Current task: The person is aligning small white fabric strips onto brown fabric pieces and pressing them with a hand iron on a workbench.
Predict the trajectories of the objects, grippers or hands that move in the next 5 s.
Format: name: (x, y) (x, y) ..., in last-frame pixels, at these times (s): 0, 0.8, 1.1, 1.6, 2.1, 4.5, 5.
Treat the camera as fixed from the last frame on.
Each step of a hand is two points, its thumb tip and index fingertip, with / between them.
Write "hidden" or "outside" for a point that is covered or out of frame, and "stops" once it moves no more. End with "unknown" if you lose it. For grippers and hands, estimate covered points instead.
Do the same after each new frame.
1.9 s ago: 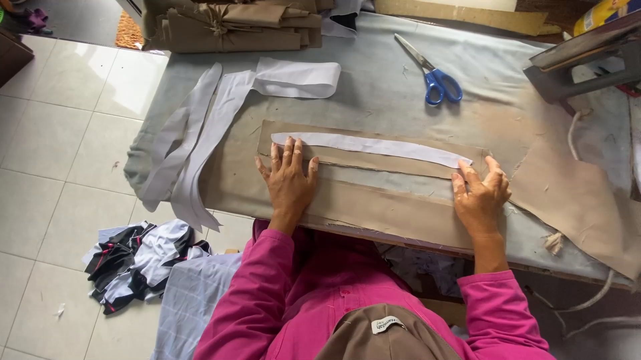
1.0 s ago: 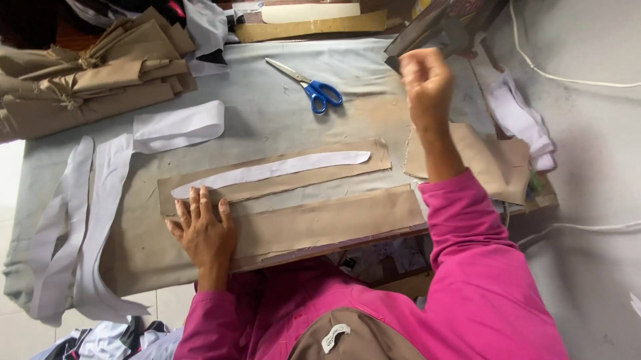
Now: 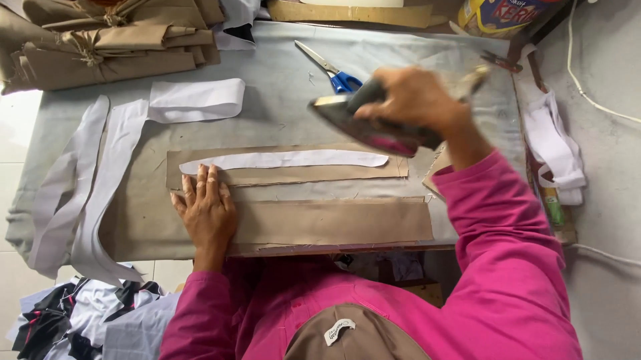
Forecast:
clothes iron: (376, 122) (361, 149) (333, 160) (264, 166) (209, 171) (204, 171) (203, 173)
left hand: (223, 189)/(213, 166) (220, 188)/(213, 168) (221, 189)/(214, 171) (205, 190)/(194, 172) (195, 288)/(190, 277) unknown
right hand: (359, 116)/(373, 96) (345, 146)/(361, 125) (314, 164)/(325, 138) (230, 173)/(247, 146) (147, 169)/(188, 154) (148, 150)/(180, 152) (148, 149)/(180, 151)

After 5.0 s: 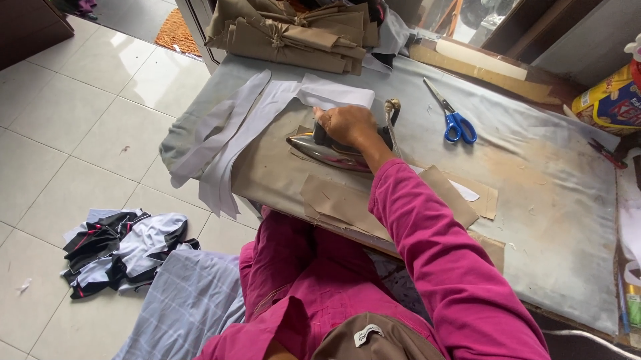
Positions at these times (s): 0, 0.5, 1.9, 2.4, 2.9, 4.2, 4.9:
clothes iron: (334, 149) (336, 150) (363, 162) (374, 163) (437, 179) (495, 186) (495, 186)
brown fabric scrap: (448, 196) (448, 196) (448, 196) (448, 196) (448, 196) (495, 264) outside
right hand: (320, 111)/(330, 124) (318, 114)/(329, 126) (352, 122)/(366, 145) (362, 122)/(372, 141) (434, 143)/(437, 156) (505, 270)/(515, 283) outside

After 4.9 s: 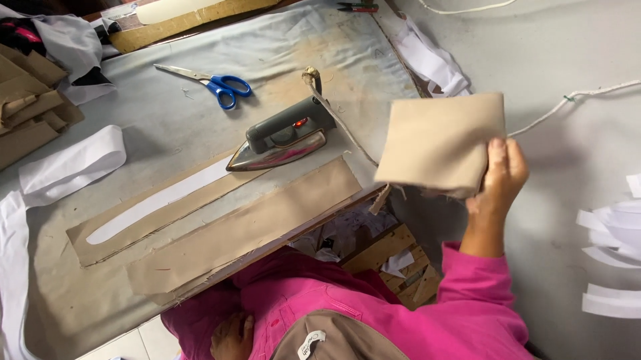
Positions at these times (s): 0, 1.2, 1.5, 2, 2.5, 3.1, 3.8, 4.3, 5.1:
clothes iron: (282, 137) (282, 137) (282, 137) (285, 127) (297, 144) (212, 175) (192, 185) (241, 162) (296, 137)
brown fabric scrap: (441, 143) (399, 73) stops
left hand: (249, 318)/(242, 314) (249, 318)/(241, 312) (215, 325)/(218, 320) (194, 221)/(175, 204) (147, 252)/(122, 238) (126, 268)/(97, 256) (100, 284)/(97, 273) (97, 285)/(96, 275) (96, 286)/(102, 270)
right hand: (498, 140)/(493, 163) (469, 106)/(476, 83) (274, 147)/(281, 123) (253, 127)/(279, 108) (272, 150)/(293, 129) (174, 187)/(198, 160) (152, 195)/(186, 165) (207, 167)/(234, 143) (279, 140)/(296, 121)

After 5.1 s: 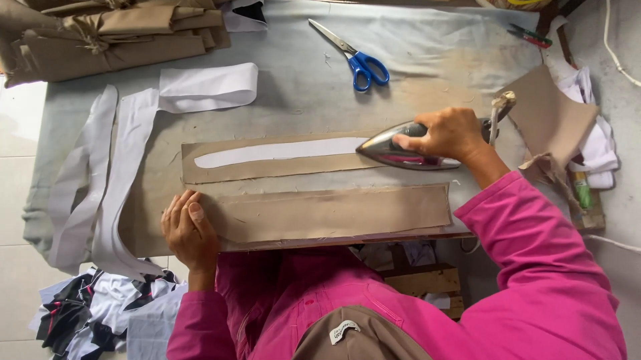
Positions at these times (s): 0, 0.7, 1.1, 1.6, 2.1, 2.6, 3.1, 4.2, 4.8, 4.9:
clothes iron: (413, 146) (316, 147) (283, 148) (244, 155) (245, 160) (369, 146) (394, 144) (387, 139) (357, 139) (369, 142)
left hand: (194, 207)/(199, 194) (187, 206)/(196, 193) (181, 210)/(189, 195) (180, 214)/(186, 197) (173, 220)/(178, 198) (225, 185)/(212, 165) (236, 184)/(222, 162) (225, 176)/(196, 161) (221, 180)/(198, 161) (220, 181)/(199, 162)
right hand: (400, 144)/(422, 132) (282, 146)/(309, 134) (242, 146)/(273, 132) (191, 156)/(228, 143) (197, 166)/(228, 150) (343, 146)/(368, 131) (383, 117)/(399, 125) (373, 117)/(387, 121) (356, 97)/(358, 115) (370, 105)/(370, 120)

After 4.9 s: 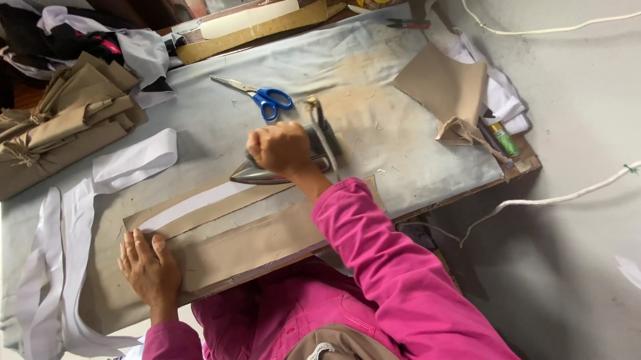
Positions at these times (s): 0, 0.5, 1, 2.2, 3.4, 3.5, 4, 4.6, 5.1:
clothes iron: (283, 162) (289, 163) (288, 165) (322, 156) (347, 55) stops
long brown fabric strip: (260, 241) (260, 241) (260, 241) (260, 241) (261, 243) (261, 245) (245, 255) (225, 259) (268, 275)
left hand: (156, 240)/(136, 230) (154, 242)/(134, 236) (151, 245)/(131, 237) (139, 253)/(129, 240) (167, 277)/(159, 277) (167, 279)/(159, 280) (173, 305)/(167, 307) (154, 345)/(158, 340) outside/(133, 359)
right hand: (255, 133)/(265, 145) (264, 136)/(276, 144) (262, 135)/(274, 148) (287, 151)/(314, 140) (386, 38)/(385, 46) (381, 51)/(386, 66) (298, 230)/(292, 221) (244, 266)/(213, 246) (369, 215)/(358, 213)

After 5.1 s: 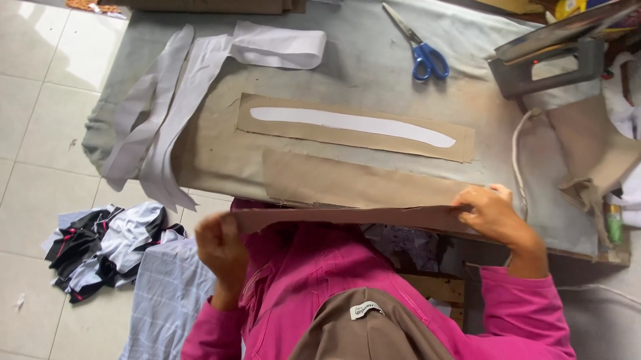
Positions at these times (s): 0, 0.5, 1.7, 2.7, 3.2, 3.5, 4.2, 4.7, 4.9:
long brown fabric strip: (351, 216) (345, 173) (354, 128) (351, 125) (357, 128) (372, 132) (364, 132) stops
curved white fabric strip: (155, 105) (155, 105) (155, 105) (155, 105) (155, 105) (155, 105) (137, 63) (362, 202) (360, 206)
left hand: (224, 217)/(227, 218) (230, 142)/(229, 141) (246, 99)/(244, 94) (246, 112)/(237, 111) (249, 117)/(237, 105) (250, 123)/(245, 114) (123, 72)/(108, 76) (368, 222)/(364, 209) (339, 222)/(340, 203)
right hand: (464, 216)/(453, 209) (438, 174)/(437, 162) (454, 137)/(458, 137) (461, 149)/(474, 144) (470, 150)/(479, 142) (488, 154)/(499, 143) (473, 176)/(483, 169) (367, 224)/(363, 200) (397, 179)/(384, 180)

